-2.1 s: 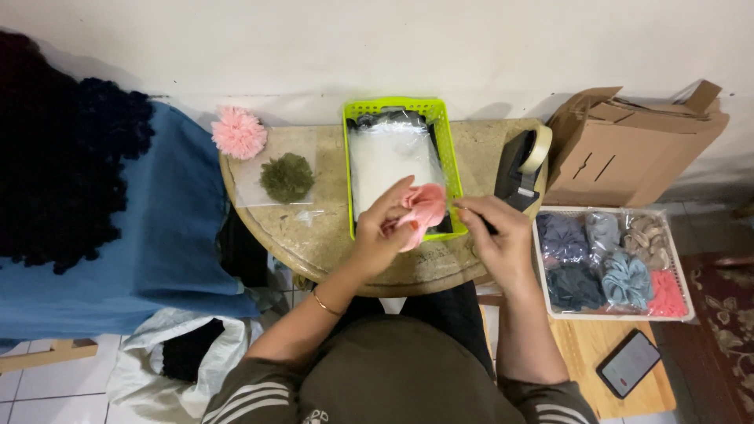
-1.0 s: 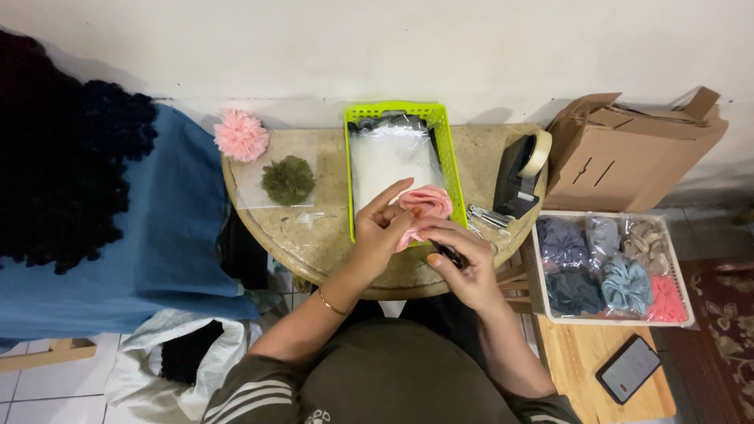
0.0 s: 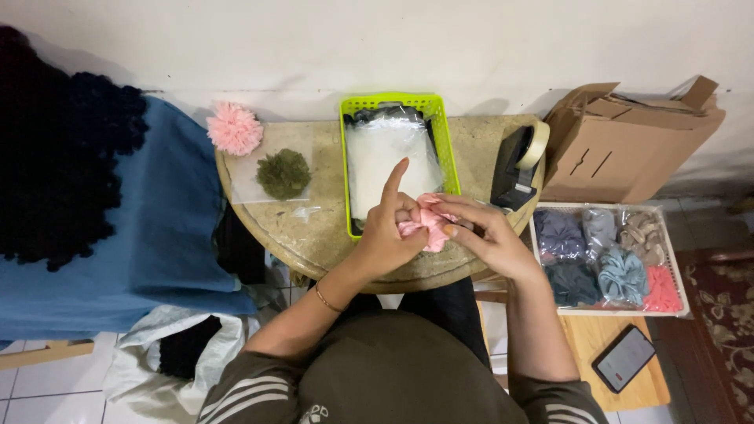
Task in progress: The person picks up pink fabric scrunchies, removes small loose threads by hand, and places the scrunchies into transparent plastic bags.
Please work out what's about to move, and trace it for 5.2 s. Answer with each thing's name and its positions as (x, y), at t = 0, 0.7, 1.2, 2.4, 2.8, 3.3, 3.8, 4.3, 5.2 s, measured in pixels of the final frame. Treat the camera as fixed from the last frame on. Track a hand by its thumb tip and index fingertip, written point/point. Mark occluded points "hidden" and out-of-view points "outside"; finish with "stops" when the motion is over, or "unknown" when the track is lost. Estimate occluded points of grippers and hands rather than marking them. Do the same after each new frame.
small black thread snips: (469, 226) (476, 237) (481, 236) (476, 239) (460, 239) (466, 239) (458, 247) (466, 244) (464, 242)
left hand: (421, 233)/(401, 162) (428, 227)/(427, 175) (422, 233)/(421, 178) (417, 221)/(419, 175) (412, 225)/(414, 180) (418, 246)/(425, 191) (418, 230)/(419, 189) (414, 231)/(414, 187) (418, 235)/(416, 182)
right hand: (441, 227)/(430, 206) (450, 236)/(445, 213) (461, 229)/(457, 217) (457, 224)/(447, 214) (442, 232)/(438, 218) (447, 236)/(442, 220) (442, 245)/(436, 226) (448, 233)/(439, 227) (443, 238)/(443, 221)

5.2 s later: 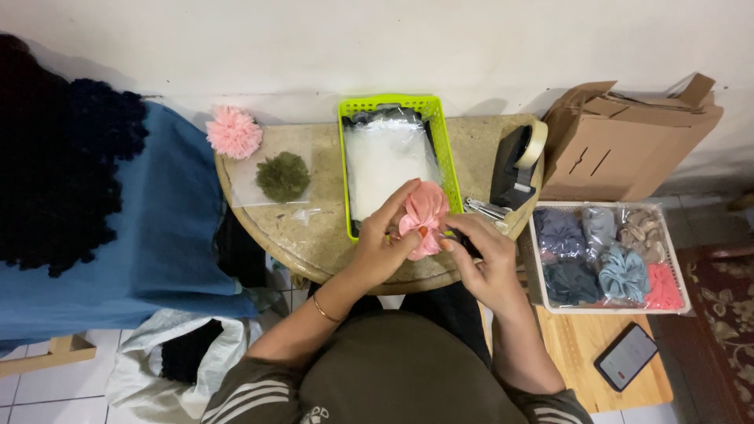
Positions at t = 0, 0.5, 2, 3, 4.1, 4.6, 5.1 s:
small black thread snips: (463, 241) (433, 235) (443, 239) (449, 240) (466, 212) (468, 214) (475, 211)
right hand: (442, 238)/(442, 221) (417, 234)/(419, 217) (426, 238)/(423, 222) (429, 240)/(426, 224) (445, 198)/(447, 199) (446, 203)/(447, 204) (453, 202)/(454, 203)

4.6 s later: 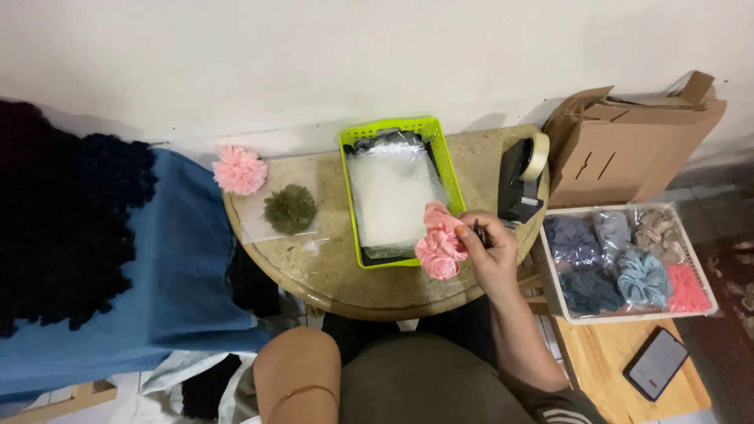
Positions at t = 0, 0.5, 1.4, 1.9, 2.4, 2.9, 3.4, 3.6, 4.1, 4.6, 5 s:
pink satin scrunchie: (442, 243) (447, 237) (445, 247) (451, 241) (444, 234) (446, 258) (446, 260) (449, 261) (450, 279) (438, 234) (437, 233)
small black thread snips: (481, 234) (488, 231) (469, 282) (486, 275) (461, 262) (472, 271) (481, 274) (481, 270) (482, 278) (469, 272) (462, 265)
right hand: (458, 225)/(459, 225) (464, 224)/(466, 224) (453, 266)/(448, 266) (464, 275)/(458, 248) (455, 263)/(448, 245) (459, 277)/(453, 253) (475, 279)/(465, 260) (479, 272)/(466, 260) (466, 283)/(450, 260) (467, 277)/(459, 254) (463, 269)/(453, 250)

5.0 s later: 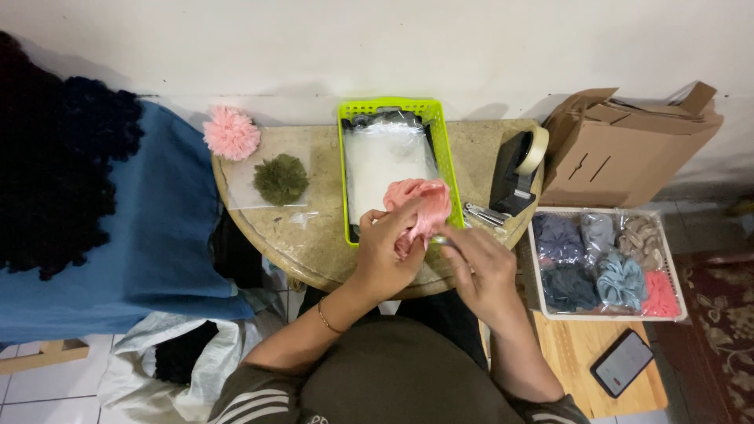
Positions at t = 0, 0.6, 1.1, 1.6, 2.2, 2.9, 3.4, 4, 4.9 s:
small black thread snips: (444, 241) (474, 227) (467, 237) (455, 251) (442, 239) (473, 234) (460, 239) (461, 244) (449, 244)
left hand: (421, 240)/(426, 209) (413, 243)/(411, 229) (410, 250)/(412, 200) (418, 235)/(412, 186) (418, 236)/(414, 188) (420, 238)/(410, 185) (421, 244)/(415, 195) (414, 237)/(417, 200) (415, 235)/(402, 245)
right hand: (444, 246)/(437, 227) (466, 227)/(456, 204) (460, 245)/(451, 219) (448, 256)/(439, 231) (440, 242)/(431, 230) (464, 235)/(453, 217) (455, 242)/(442, 220) (454, 243)/(444, 227) (443, 243)/(431, 230)

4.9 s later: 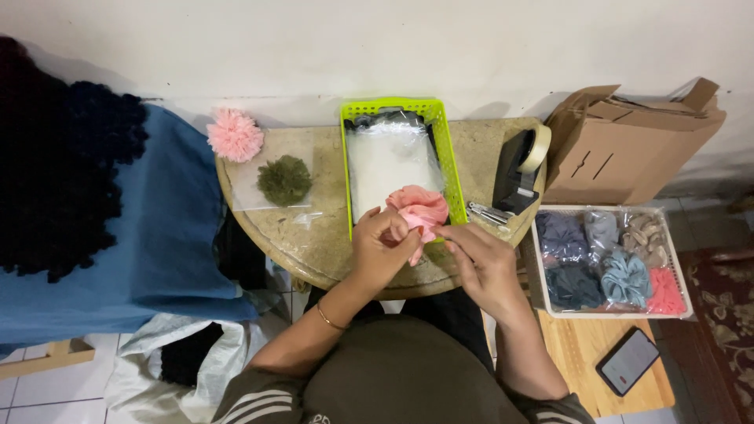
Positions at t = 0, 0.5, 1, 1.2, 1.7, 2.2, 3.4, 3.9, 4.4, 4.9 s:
small black thread snips: (454, 243) (457, 244) (451, 252) (449, 254) (458, 245) (446, 246) (467, 233) (433, 268) (426, 243) (435, 247)
left hand: (419, 235)/(406, 245) (423, 236)/(420, 201) (414, 228)/(413, 197) (416, 232)/(414, 196) (417, 240)/(417, 199) (412, 237)/(413, 195) (412, 243)/(404, 180) (401, 222)/(395, 176) (414, 244)/(403, 181) (405, 229)/(398, 173)
right hand: (448, 242)/(435, 229) (444, 243)/(438, 222) (435, 252)/(428, 230) (437, 255)/(428, 235) (447, 242)/(435, 224) (442, 250)/(432, 235) (447, 234)/(439, 215) (417, 267)/(409, 247) (422, 247)/(414, 233) (422, 252)/(416, 229)

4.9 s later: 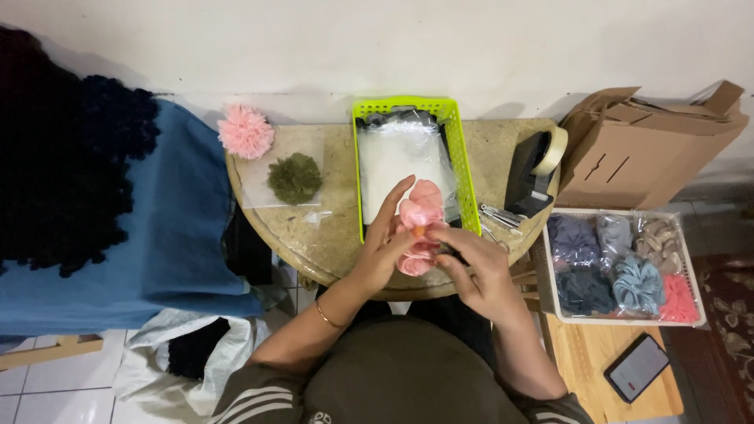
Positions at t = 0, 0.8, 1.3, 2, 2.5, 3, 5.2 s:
pink satin scrunchie: (419, 224) (424, 218) (429, 221) (435, 232) (439, 235) (434, 242) (450, 232)
small black thread snips: (449, 251) (452, 242) (461, 238) (471, 245) (479, 259) (483, 251) (494, 231)
left hand: (418, 232)/(412, 174) (430, 243)/(424, 184) (422, 244)/(421, 181) (425, 256)/(429, 187) (430, 241)/(434, 190) (424, 233)/(454, 210) unknown
right hand: (436, 256)/(430, 232) (445, 244)/(433, 220) (450, 230)/(438, 208) (456, 248)/(447, 228) (474, 261)/(461, 244) (474, 252)/(467, 229) (469, 224)/(480, 200)

